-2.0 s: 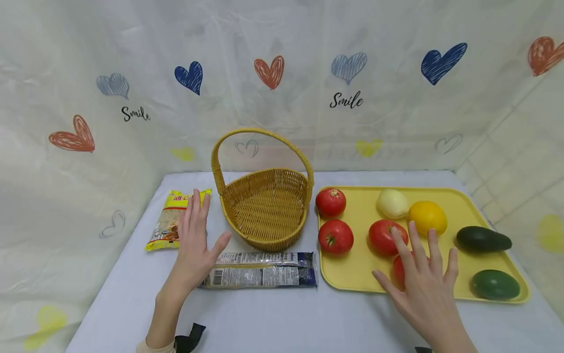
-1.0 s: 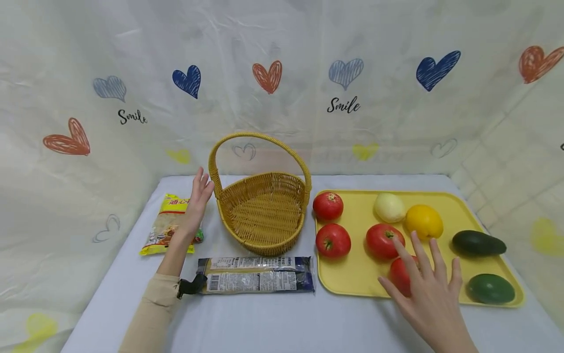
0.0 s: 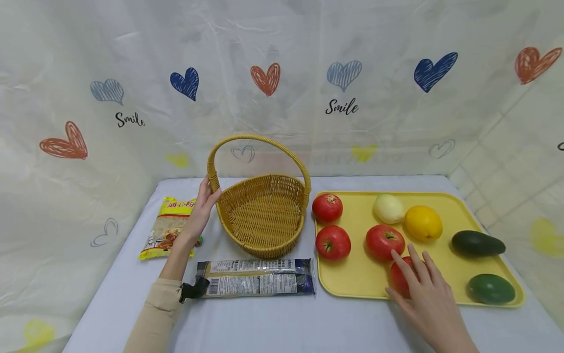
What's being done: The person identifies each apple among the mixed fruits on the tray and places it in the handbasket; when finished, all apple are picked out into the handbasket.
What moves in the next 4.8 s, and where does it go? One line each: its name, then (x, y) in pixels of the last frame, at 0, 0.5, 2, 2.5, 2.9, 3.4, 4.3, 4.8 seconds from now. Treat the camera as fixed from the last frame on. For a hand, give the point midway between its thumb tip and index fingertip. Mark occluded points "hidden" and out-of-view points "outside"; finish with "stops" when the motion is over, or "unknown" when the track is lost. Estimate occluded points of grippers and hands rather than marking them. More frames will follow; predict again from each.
red apple: (406, 277) (405, 275) (264, 217) (250, 211) (243, 212) (243, 216) (242, 221) (244, 222)
right hand: (396, 272) (398, 276) (261, 218) (244, 211) (238, 211) (239, 216) (242, 216) (270, 221)

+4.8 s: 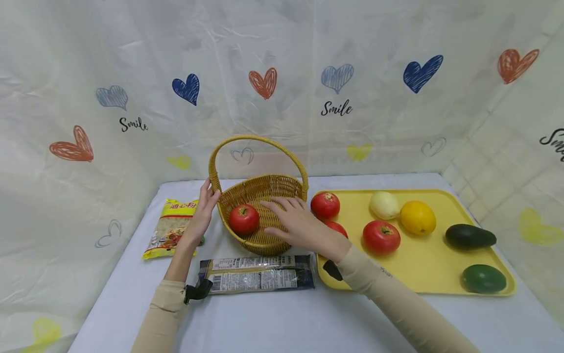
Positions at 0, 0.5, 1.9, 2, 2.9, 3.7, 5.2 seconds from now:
red apple: (381, 237) (381, 237) (380, 237) (380, 237) (380, 247) (367, 265) (259, 222)
right hand: (269, 217) (331, 230) (382, 236) (381, 236) (381, 247) (365, 269) (258, 222)

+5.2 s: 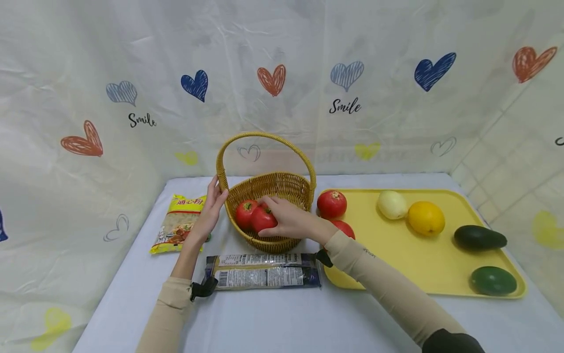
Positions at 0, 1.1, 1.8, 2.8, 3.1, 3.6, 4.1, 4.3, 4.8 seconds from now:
red apple: (339, 235) (339, 235) (339, 235) (339, 235) (338, 238) (338, 238) (338, 244) (338, 245) (327, 243)
right hand: (264, 220) (257, 226) (269, 229) (342, 234) (342, 237) (343, 240) (341, 245) (340, 248) (329, 246)

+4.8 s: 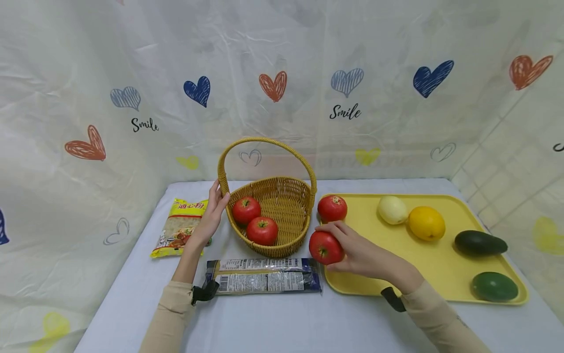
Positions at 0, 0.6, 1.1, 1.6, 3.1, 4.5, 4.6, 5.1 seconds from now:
red apple: (327, 247) (305, 230) (282, 219) (269, 202) (281, 198) stops
right hand: (329, 250) (308, 232) (285, 218) (271, 201) (275, 193) (335, 196) (334, 198) (334, 212)

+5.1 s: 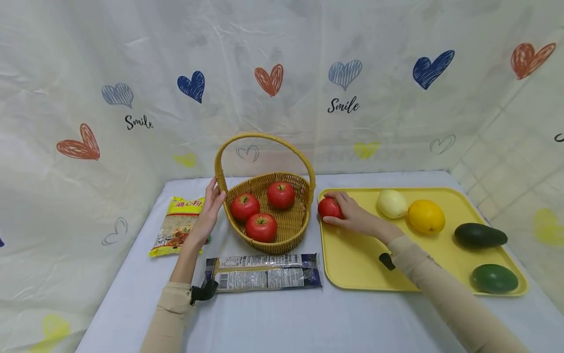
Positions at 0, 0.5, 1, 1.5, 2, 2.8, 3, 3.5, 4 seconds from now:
red apple: (331, 209) (340, 225) (350, 240) (334, 242) (304, 232) (284, 212) (284, 212) (285, 211) (287, 218)
right hand: (333, 208) (340, 224) (349, 240) (333, 243) (301, 237) (280, 216) (280, 214) (282, 213) (284, 220)

